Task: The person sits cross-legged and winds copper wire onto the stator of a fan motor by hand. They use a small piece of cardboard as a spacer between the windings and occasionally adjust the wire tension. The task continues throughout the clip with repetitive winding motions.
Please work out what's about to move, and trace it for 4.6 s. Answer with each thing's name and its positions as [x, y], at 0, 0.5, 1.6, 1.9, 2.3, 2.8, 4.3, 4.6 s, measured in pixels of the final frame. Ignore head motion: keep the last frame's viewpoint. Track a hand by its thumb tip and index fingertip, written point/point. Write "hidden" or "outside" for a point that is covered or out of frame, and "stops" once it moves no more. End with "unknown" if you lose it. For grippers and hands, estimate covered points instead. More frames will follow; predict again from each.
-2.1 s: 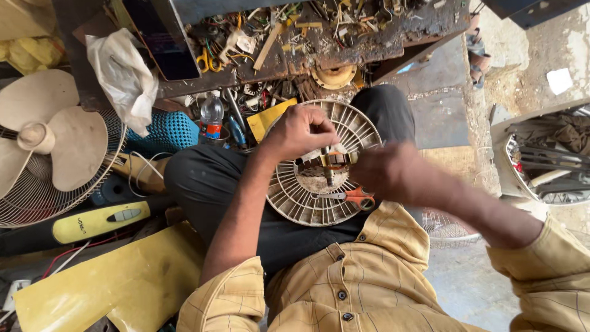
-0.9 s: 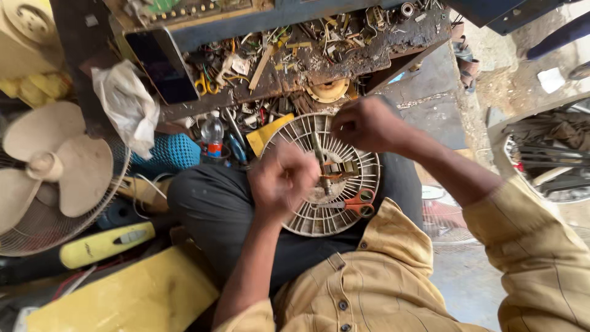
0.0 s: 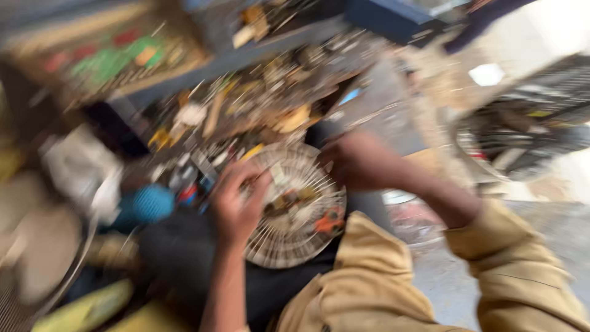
thin copper wire: hidden [310, 180] hidden hidden hidden [283, 182] hidden [296, 194]
left hand: [265, 177]/[260, 174] [286, 172]/[280, 175] [286, 205]/[290, 199] [290, 216]/[286, 213] [296, 168]/[283, 167] [301, 217]/[297, 214] [302, 214]/[301, 207] [306, 218]/[302, 212]
right hand: [340, 179]/[329, 170] [317, 180]/[316, 178] [305, 243]/[307, 241] [289, 188]/[285, 182] [305, 142]/[308, 141] [287, 176]/[287, 170] [320, 245]/[328, 237] [305, 194]/[301, 191]

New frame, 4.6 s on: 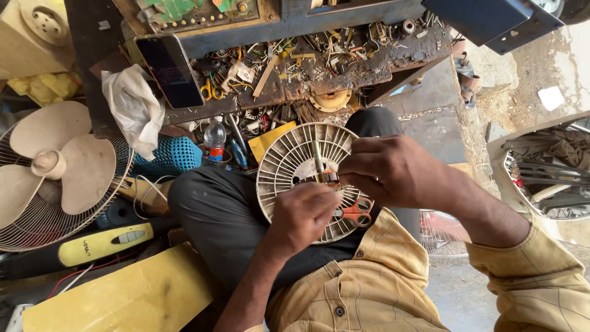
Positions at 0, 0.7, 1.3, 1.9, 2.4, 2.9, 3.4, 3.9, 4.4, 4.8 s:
thin copper wire: [337, 177] [346, 184] [343, 164] [341, 146] [335, 140] [348, 175] [345, 225] [354, 169] [340, 147] [399, 151]
left hand: [339, 203]/[337, 197] [330, 149]/[334, 146] [341, 209]/[336, 206] [315, 190]/[305, 178] [309, 198]/[305, 176] [330, 159]/[328, 154] [334, 159]/[329, 167] [339, 198]/[335, 191] [326, 197]/[311, 153] [314, 190]/[287, 152]
right hand: [347, 179]/[344, 175] [354, 196]/[355, 193] [349, 185]/[345, 177] [347, 144]/[342, 138] [343, 139]/[341, 134] [353, 180]/[351, 176] [356, 239]/[348, 231] [356, 169]/[354, 170] [342, 147]/[343, 141] [361, 169]/[364, 162]

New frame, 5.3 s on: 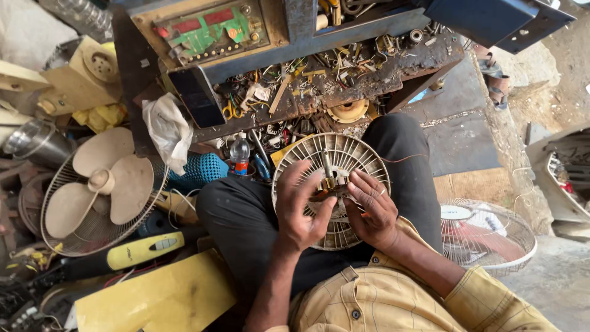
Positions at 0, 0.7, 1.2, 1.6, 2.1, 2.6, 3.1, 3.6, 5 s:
thin copper wire: [402, 159] [405, 160] hidden hidden hidden hidden hidden hidden [337, 166]
left hand: [331, 199]/[319, 179] [333, 184]/[331, 178] [328, 139]/[304, 115] [324, 143]/[298, 125] [323, 145]/[300, 125] [320, 151]/[301, 136] [314, 207]/[302, 177] [310, 208]/[305, 192] [332, 203]/[324, 194]
right hand: [347, 197]/[350, 183] [346, 188]/[348, 178] [372, 180]/[389, 152] [365, 172]/[372, 147] [368, 176]/[374, 154] [379, 193]/[384, 164] [344, 201]/[343, 184] [344, 199]/[341, 182] [341, 164]/[338, 163]

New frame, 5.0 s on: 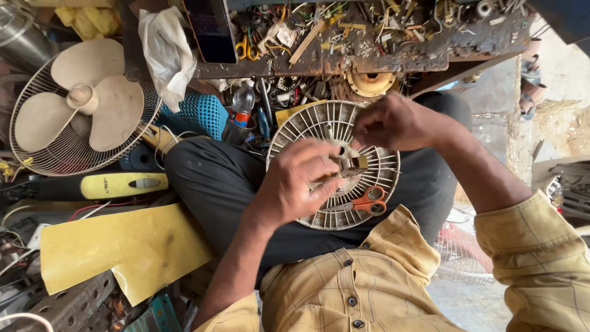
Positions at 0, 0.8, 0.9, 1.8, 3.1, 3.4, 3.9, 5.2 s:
thin copper wire: [353, 143] [347, 115] [350, 120] [386, 168] [377, 168] [360, 116] [359, 141] hidden
left hand: [339, 184]/[333, 173] [329, 163]/[327, 142] [351, 137]/[333, 134] [346, 186]/[348, 178] [337, 182]/[342, 174] [337, 162]/[335, 161] [340, 193]/[335, 189] [338, 180]/[328, 161]
right hand: [358, 142]/[354, 140] [353, 108]/[357, 103] [363, 124]/[360, 119] [379, 177]/[376, 172] [390, 171]/[385, 174] [365, 123]/[365, 117] [364, 147]/[367, 140] [380, 180]/[374, 166]

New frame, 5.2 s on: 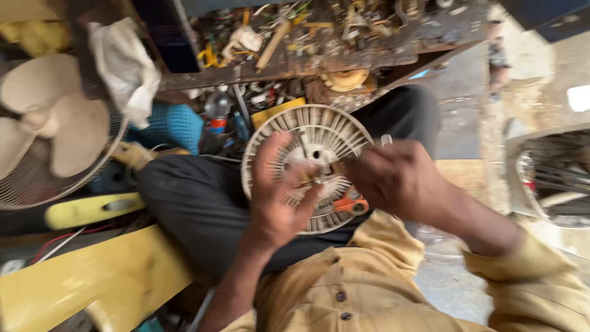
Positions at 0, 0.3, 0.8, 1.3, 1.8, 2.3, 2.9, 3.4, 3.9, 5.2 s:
fan motor stator with shaft: [315, 172] [310, 175] [313, 171] [327, 167] [325, 171] [314, 169] [312, 172] [309, 174] hidden [310, 175]
thin copper wire: hidden [408, 138] [361, 165] [409, 141] [391, 133] [401, 137] [322, 129] [339, 144] hidden hidden
left hand: [316, 186]/[304, 169] [320, 142]/[303, 135] [327, 195]/[320, 189] [326, 182]/[339, 169] [330, 175]/[328, 170] [306, 179]/[303, 173] [311, 144]/[305, 142] [319, 194]/[315, 190] [334, 180]/[329, 163] [321, 141]/[304, 132]
right hand: [357, 181]/[350, 169] [326, 141]/[320, 126] [363, 171]/[362, 167] [349, 154]/[351, 153] [334, 181]/[335, 170] [334, 170]/[334, 162] [332, 130]/[327, 124] [339, 146]/[341, 137] [375, 146]/[380, 138] [337, 124]/[331, 121]

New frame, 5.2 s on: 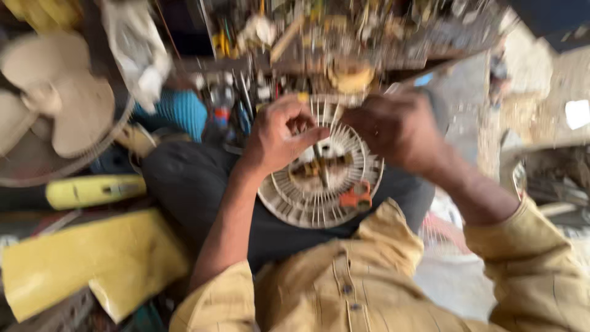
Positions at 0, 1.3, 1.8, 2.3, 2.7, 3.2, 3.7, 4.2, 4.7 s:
thin copper wire: hidden [354, 131] [331, 95] [364, 162] [347, 139] [329, 113] [346, 137] [356, 103] [399, 128]
left hand: [334, 133]/[317, 124] [328, 198]/[330, 193] [327, 162]/[317, 158] [331, 183]/[337, 175] [333, 133]/[319, 129] [329, 145]/[320, 139] [327, 189]/[329, 179] [297, 184]/[293, 177] [312, 179]/[301, 177]
right hand: [353, 117]/[347, 113] [356, 124]/[362, 121] [336, 91]/[341, 87] [366, 170]/[371, 165] [346, 154]/[341, 149] [338, 112]/[338, 109] [350, 144]/[349, 137] [361, 99]/[366, 87] [377, 170]/[395, 156]

